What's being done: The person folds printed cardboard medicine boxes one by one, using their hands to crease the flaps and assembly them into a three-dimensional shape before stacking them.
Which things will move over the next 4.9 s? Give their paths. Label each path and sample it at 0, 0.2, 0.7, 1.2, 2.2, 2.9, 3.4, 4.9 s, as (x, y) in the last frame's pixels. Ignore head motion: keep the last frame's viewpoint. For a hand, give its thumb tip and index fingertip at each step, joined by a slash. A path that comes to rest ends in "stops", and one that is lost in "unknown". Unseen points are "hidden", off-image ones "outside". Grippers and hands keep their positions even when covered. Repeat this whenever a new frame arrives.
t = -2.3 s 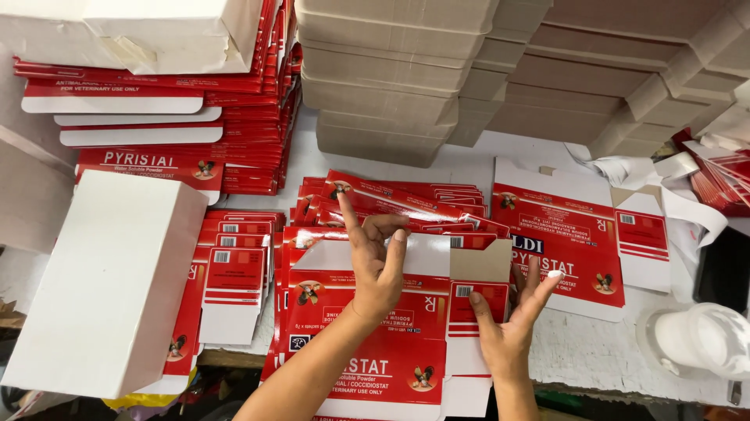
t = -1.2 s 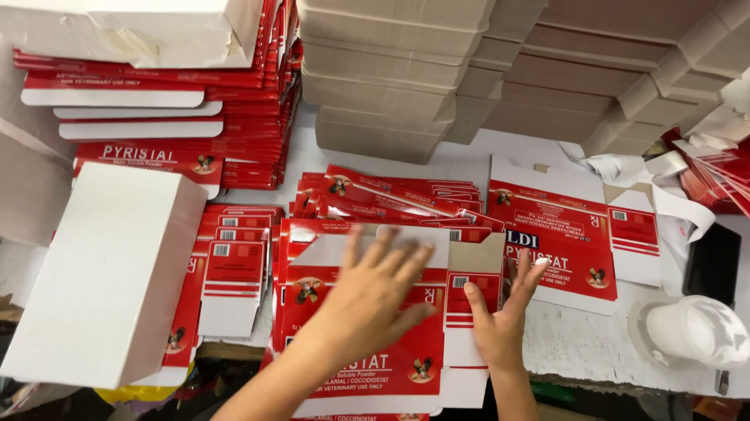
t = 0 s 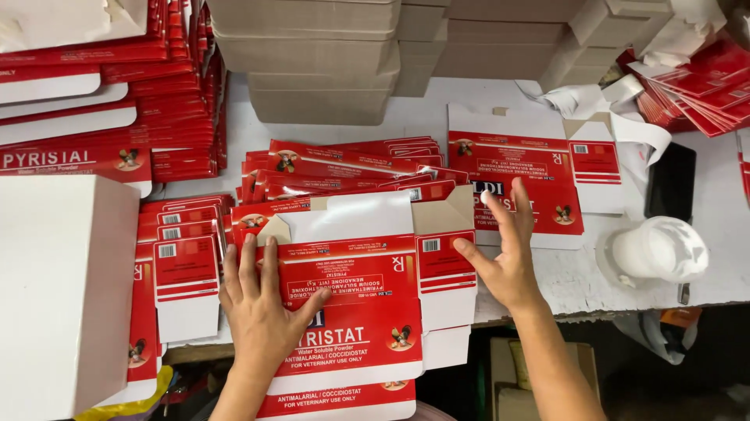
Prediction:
red Pyristat medicine box: (363, 290) (363, 292) (362, 288) (362, 288) (338, 320) (355, 301) (361, 332) (345, 279)
left hand: (327, 294)/(269, 243) (328, 295)/(270, 242) (328, 291)/(263, 242) (322, 292)/(254, 249) (239, 264)/(246, 260) (334, 279)/(276, 221) (342, 308)/(279, 247) (363, 268)/(351, 229)
right hand: (455, 245)/(485, 195) (453, 244)/(467, 201) (365, 270)/(348, 229) (341, 270)/(323, 234) (387, 223)/(395, 177) (398, 280)/(390, 264) (470, 256)/(477, 201) unknown

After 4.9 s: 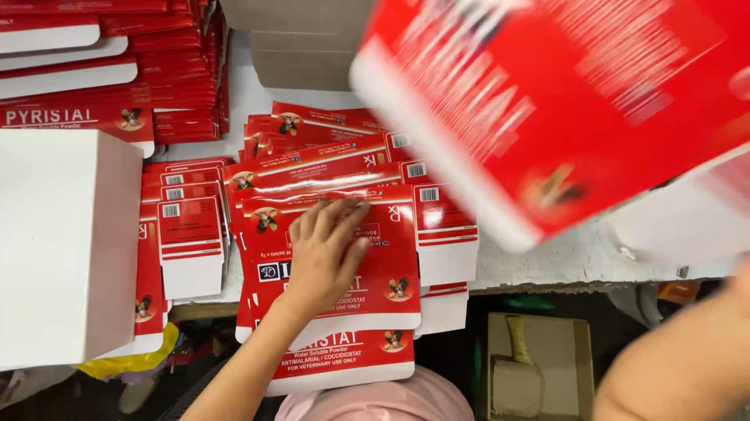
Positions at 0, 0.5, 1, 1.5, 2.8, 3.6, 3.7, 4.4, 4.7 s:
red Pyristat medicine box: (349, 257) (348, 294) (348, 332) (347, 373) stops
red Pyristat medicine box: hidden (339, 282) (350, 291) (370, 265) (374, 265) (367, 266) (366, 265) (396, 282) (373, 304)
left hand: (370, 247)/(360, 205) (232, 242)/(232, 226) (263, 253)/(259, 222) (336, 270)/(279, 204) (341, 262)/(283, 205) (336, 261)/(278, 213) (337, 260)/(278, 212) (320, 256)/(315, 217) (298, 256)/(301, 252)

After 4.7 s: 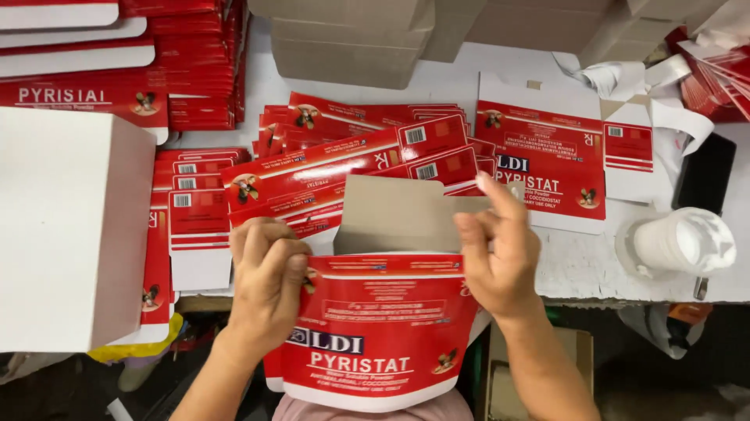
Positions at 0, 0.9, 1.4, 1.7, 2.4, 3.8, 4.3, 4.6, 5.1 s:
red Pyristat medicine box: (381, 304) (368, 284) (376, 298) (367, 291) (357, 285) (355, 294) (375, 323) (375, 318) (370, 319)
bunch of flattened red medicine boxes: (346, 167) (346, 167) (346, 167) (346, 167) (346, 167) (370, 240) (371, 273) (374, 267) (379, 277)
left hand: (305, 253)/(308, 248) (368, 248)/(304, 190) (366, 269)/(277, 204) (345, 243)/(287, 187) (350, 244)/(285, 187) (359, 256)/(375, 148) (393, 327)/(400, 221) (390, 310)/(379, 194) (367, 315)/(397, 217)
right hand: (458, 217)/(481, 178) (424, 246)/(427, 229) (530, 237)/(565, 188) (466, 209)/(479, 175) (602, 333)/(653, 327) (453, 261)/(529, 218) (464, 281)/(526, 218) (467, 283)/(526, 217) (511, 256)/(539, 221)

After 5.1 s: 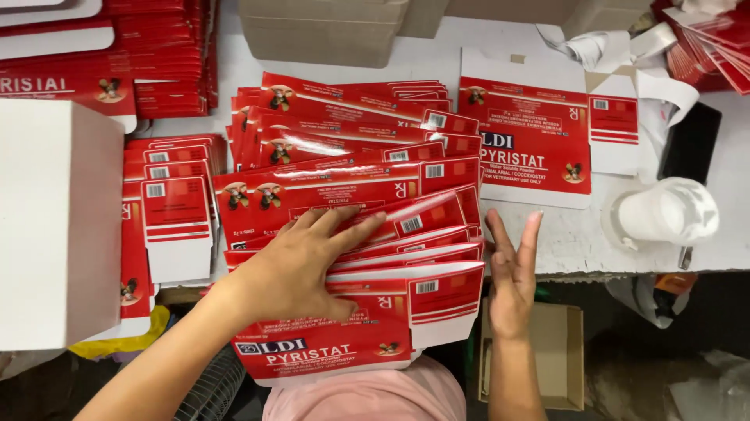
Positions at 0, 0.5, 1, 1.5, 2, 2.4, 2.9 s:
red Pyristat medicine box: (352, 322) (365, 324) (360, 340) (345, 312) (364, 328) (356, 322) (355, 324)
bunch of flattened red medicine boxes: (357, 281) (365, 283) (366, 295) (351, 268) (364, 280) (356, 280) (353, 279)
left hand: (348, 318)/(380, 213) (384, 322)/(380, 221) (384, 323)/(392, 238) (365, 294)/(390, 171) (369, 323)/(403, 220) (377, 315)/(380, 188) (376, 301)/(371, 216)
right hand: (500, 250)/(531, 211) (579, 231)/(541, 165) (563, 212)/(509, 161) (564, 233)/(524, 177) (578, 233)/(529, 169) (552, 197)/(508, 139) (526, 167)/(475, 127)

